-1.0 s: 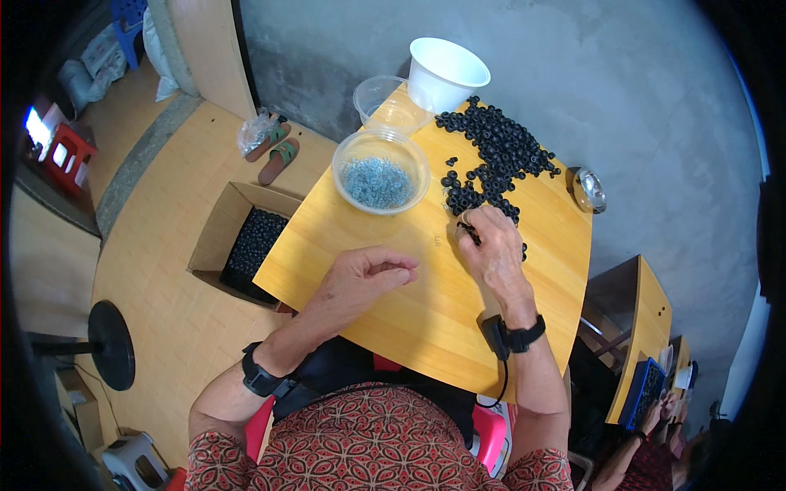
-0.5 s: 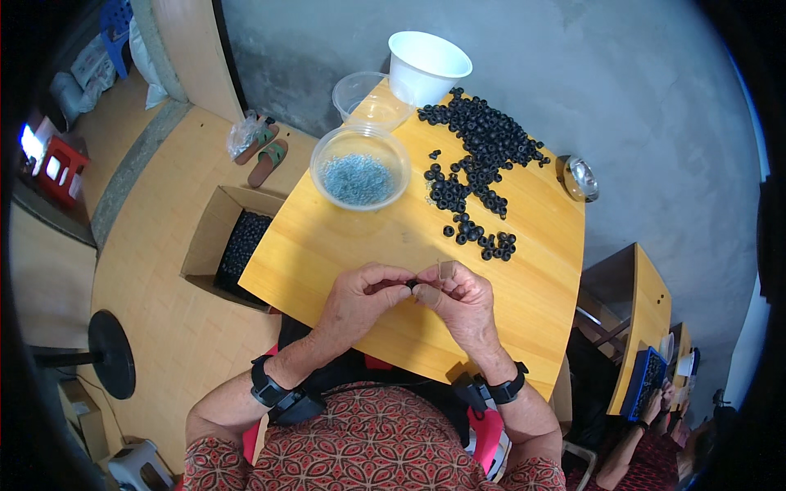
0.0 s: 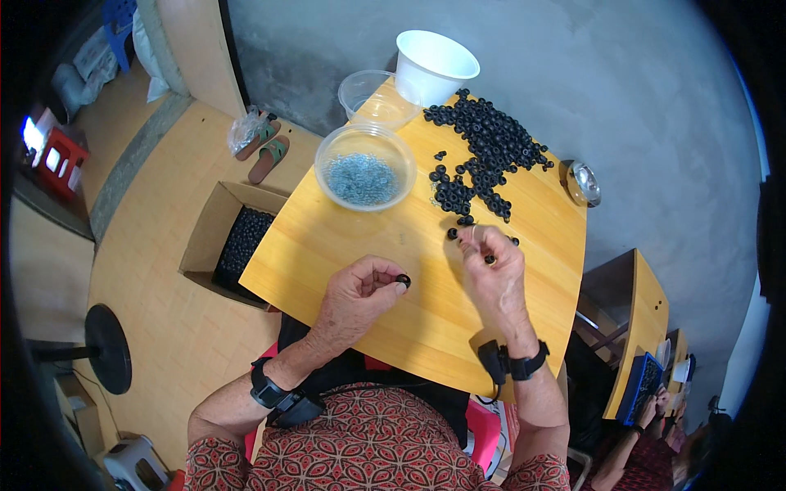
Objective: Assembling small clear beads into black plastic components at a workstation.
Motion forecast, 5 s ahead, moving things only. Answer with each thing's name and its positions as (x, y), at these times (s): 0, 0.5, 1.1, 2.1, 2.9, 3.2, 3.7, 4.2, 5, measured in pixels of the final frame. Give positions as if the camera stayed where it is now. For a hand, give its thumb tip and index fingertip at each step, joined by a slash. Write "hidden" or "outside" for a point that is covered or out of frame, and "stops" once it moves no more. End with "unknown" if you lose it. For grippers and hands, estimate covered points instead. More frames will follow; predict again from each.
tiny silvery clear insert: hidden hidden hidden hidden (441, 204) (429, 252) (426, 243) (433, 243) (438, 245)
left hand: (400, 290)/(400, 276) (389, 280)/(389, 264) (402, 285)/(405, 269) stops
right hand: (458, 251)/(458, 244) (424, 249)/(418, 234) (430, 277)/(426, 272) (383, 408)/(371, 392) (449, 210)/(449, 204) (445, 254)/(447, 245) (436, 251)/(434, 239) (440, 250)/(440, 242) (444, 251)/(446, 245)

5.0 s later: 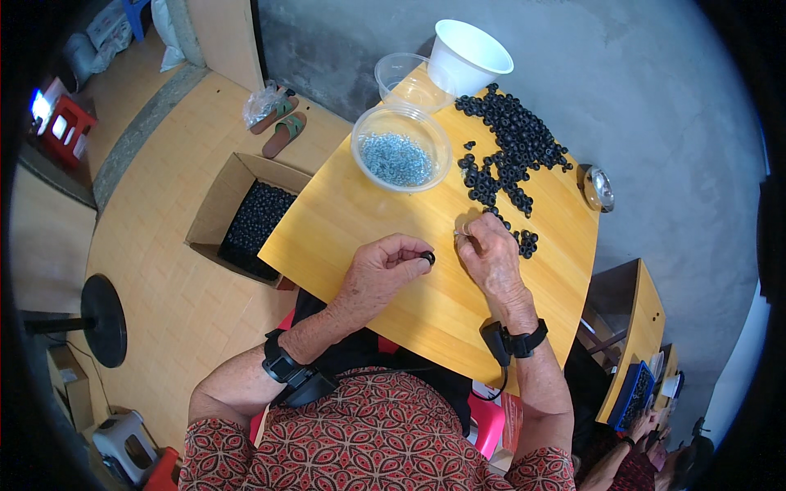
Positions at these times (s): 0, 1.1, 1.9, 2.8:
tiny silvery clear insert: (461, 233) (473, 241) (446, 247) (439, 262)
right hand: (466, 240)/(469, 233) (476, 246)/(480, 238) (452, 255)/(455, 247) (444, 271)/(448, 260)

